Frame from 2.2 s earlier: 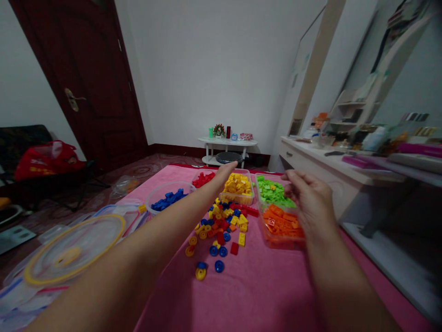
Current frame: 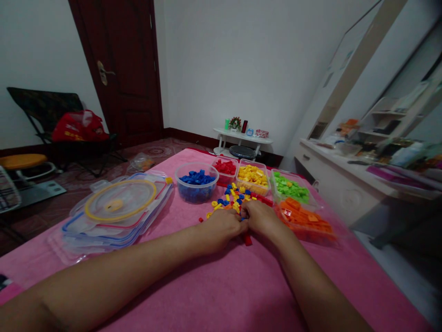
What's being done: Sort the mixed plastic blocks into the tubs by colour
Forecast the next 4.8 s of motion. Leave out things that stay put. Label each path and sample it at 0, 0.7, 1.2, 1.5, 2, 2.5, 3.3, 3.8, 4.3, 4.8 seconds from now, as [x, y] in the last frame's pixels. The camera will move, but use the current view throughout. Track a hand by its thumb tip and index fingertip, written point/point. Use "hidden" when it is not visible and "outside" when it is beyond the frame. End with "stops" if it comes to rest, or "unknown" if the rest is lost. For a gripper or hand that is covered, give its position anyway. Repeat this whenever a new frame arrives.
flat red block: [248, 241] [248, 241] [248, 241] [248, 241] [248, 241] [248, 241] [237, 227] [231, 219] hidden hidden
handful of blue blocks: hidden hidden [235, 208] [221, 204] hidden hidden hidden hidden hidden hidden
left hand: [237, 235]/[246, 233] [240, 222]/[242, 225] [239, 200]/[242, 200] [234, 189]/[237, 194] [219, 177]/[221, 176] [225, 222]/[229, 220] [248, 223]/[248, 228] [243, 206]/[246, 211] [243, 148]/[239, 152] [245, 199]/[240, 187]
right hand: [246, 222]/[244, 218] [247, 210]/[246, 209] [240, 194]/[241, 190] [243, 190]/[241, 190] [238, 201]/[233, 199] [240, 219]/[238, 219] [249, 197]/[246, 197] [248, 187]/[246, 187] [255, 183]/[254, 185] [247, 198]/[248, 189]

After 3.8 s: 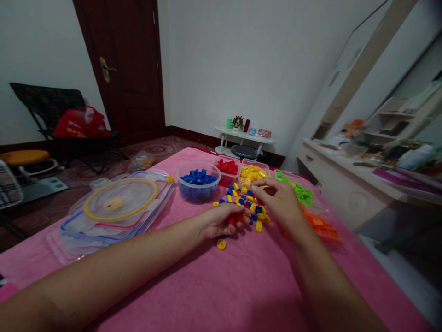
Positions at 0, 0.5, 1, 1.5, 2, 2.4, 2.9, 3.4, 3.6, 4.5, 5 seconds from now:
left hand: [246, 207]/[249, 213] [247, 147]/[242, 152] [248, 200]/[242, 188] [243, 187]/[245, 186] [240, 189]/[245, 187] [238, 196]/[237, 199] [239, 192]/[234, 193] [237, 196]/[232, 196] [248, 192]/[250, 190] [259, 184]/[259, 182] [258, 186]/[261, 185]
right hand: [251, 188]/[250, 188] [259, 184]/[258, 186] [249, 199]/[250, 190] [253, 193]/[253, 191] [254, 191]/[250, 193] [253, 194]/[250, 193] [244, 206]/[240, 198] [244, 207]/[240, 205] [248, 203]/[244, 199] [262, 185]/[258, 181] [262, 184]/[258, 182]

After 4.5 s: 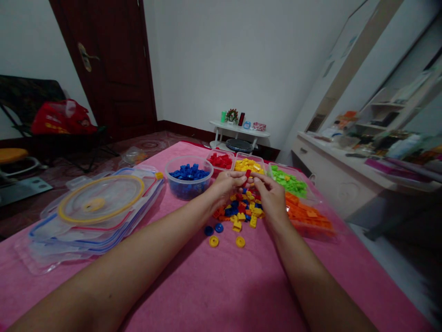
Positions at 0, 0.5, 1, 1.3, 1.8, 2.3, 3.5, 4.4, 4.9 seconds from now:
joined red blocks: [249, 175] [248, 180] [252, 184] [255, 184] [257, 182] [256, 182] hidden hidden hidden
left hand: [252, 178]/[252, 176] [251, 180]/[255, 179] [256, 181]/[255, 184] [258, 184]/[255, 187] [261, 188]/[255, 190] [261, 186]/[257, 188] [255, 189]/[253, 194] [252, 190]/[251, 195] [249, 193]/[250, 195]
right hand: [256, 178]/[251, 174] [255, 177]/[251, 176] [257, 176]/[258, 177] [258, 175]/[257, 179] [259, 175]/[257, 180] [257, 175]/[256, 180] [251, 181]/[250, 183] [249, 184]/[249, 186] [248, 186]/[247, 187]

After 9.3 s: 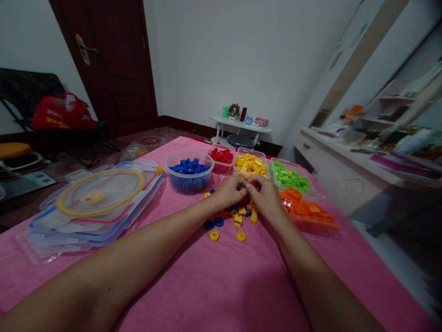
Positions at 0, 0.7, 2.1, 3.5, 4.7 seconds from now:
left hand: [246, 190]/[247, 194] [245, 190]/[247, 194] [248, 181]/[248, 191] [239, 182]/[245, 177] [232, 170]/[238, 178]
right hand: [248, 185]/[247, 185] [248, 184]/[247, 185] [254, 178]/[250, 185] [259, 178]/[256, 175] [242, 166]/[248, 160]

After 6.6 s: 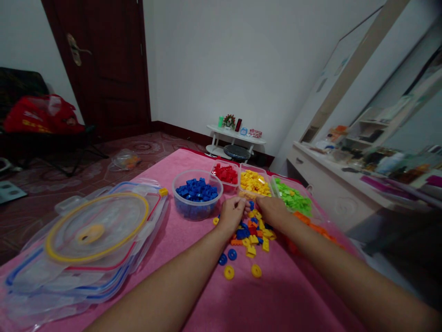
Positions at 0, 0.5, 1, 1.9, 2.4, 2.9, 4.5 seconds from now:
small red block: hidden [249, 188] [235, 165] hidden hidden hidden hidden
left hand: [245, 199]/[250, 207] [245, 198]/[250, 207] [246, 199]/[251, 206] [245, 195]/[247, 205] [245, 180]/[256, 189] [243, 215]/[247, 216] [253, 184]/[255, 196]
right hand: [261, 209]/[259, 207] [251, 189]/[250, 185] [234, 169]/[237, 165] [247, 199]/[243, 194] [254, 214]/[251, 209] [243, 242]/[241, 229] [263, 207]/[261, 199]

